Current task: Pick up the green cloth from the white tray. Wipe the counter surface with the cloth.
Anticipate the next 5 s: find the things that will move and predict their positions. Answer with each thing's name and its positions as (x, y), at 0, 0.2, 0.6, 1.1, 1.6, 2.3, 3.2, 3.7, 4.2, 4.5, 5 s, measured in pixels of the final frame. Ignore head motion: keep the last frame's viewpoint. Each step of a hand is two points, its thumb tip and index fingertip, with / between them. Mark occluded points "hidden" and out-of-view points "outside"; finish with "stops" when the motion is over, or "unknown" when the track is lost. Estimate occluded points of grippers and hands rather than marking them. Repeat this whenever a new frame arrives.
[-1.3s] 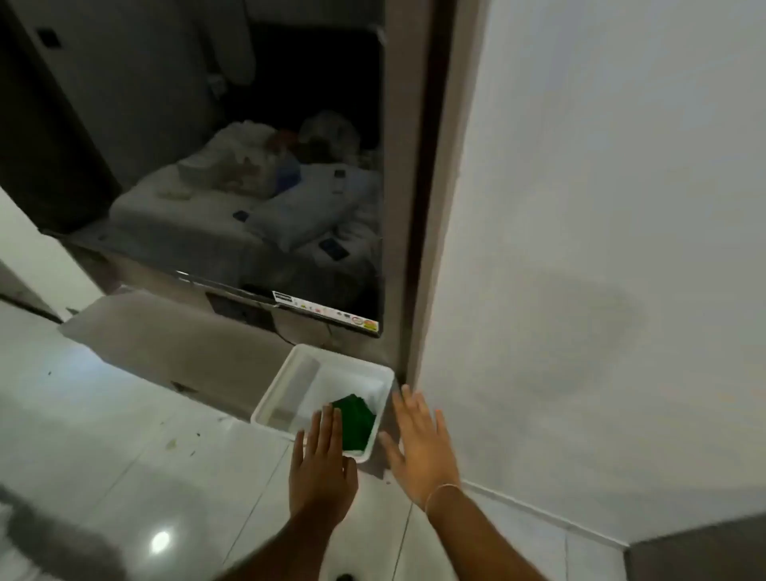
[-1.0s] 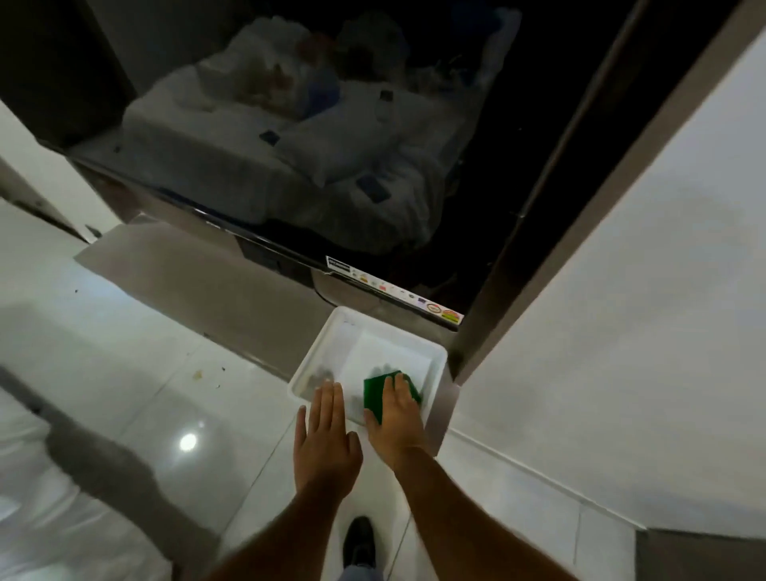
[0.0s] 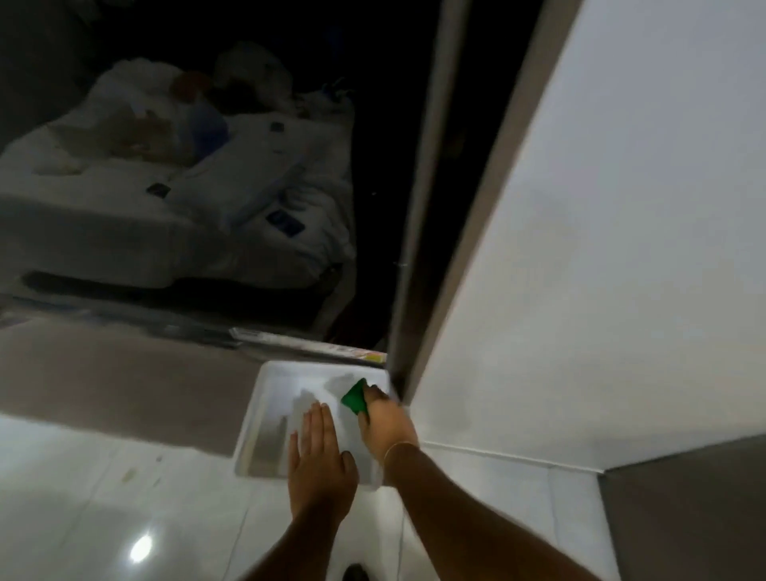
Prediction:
green cloth: (358, 398) (445, 397) (705, 498) outside outside outside outside outside outside outside outside
left hand: (344, 447)/(323, 406) (436, 434)/(419, 388) (722, 528)/(716, 470) outside outside outside outside outside outside outside outside
right hand: (362, 407)/(366, 390) (463, 411)/(463, 382) (764, 543)/outside outside outside outside outside outside outside outside outside

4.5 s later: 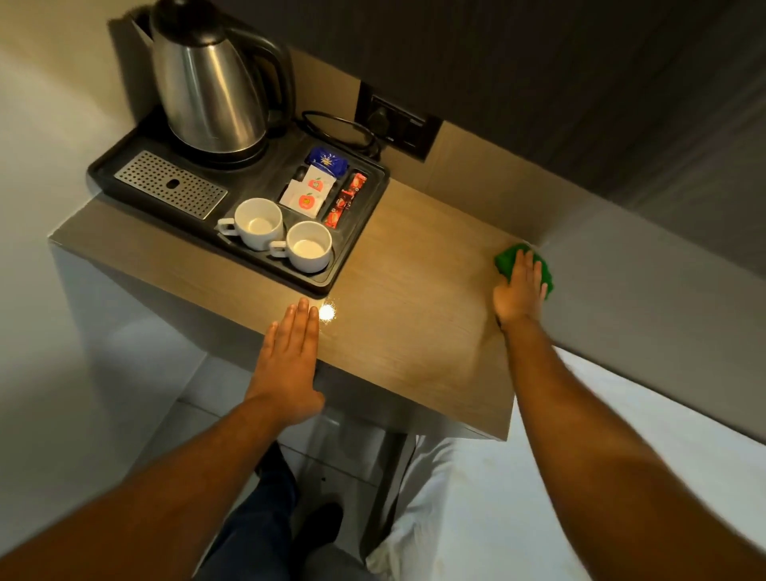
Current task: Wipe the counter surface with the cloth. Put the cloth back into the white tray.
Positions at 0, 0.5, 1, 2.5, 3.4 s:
green cloth: (523, 268) (438, 240) (368, 341) outside outside
left hand: (324, 393)/(307, 306) (321, 392)/(307, 306) (323, 396)/(307, 307) outside unknown
right hand: (516, 290)/(532, 254) (435, 261)/(439, 221) (359, 376)/(358, 322) outside outside

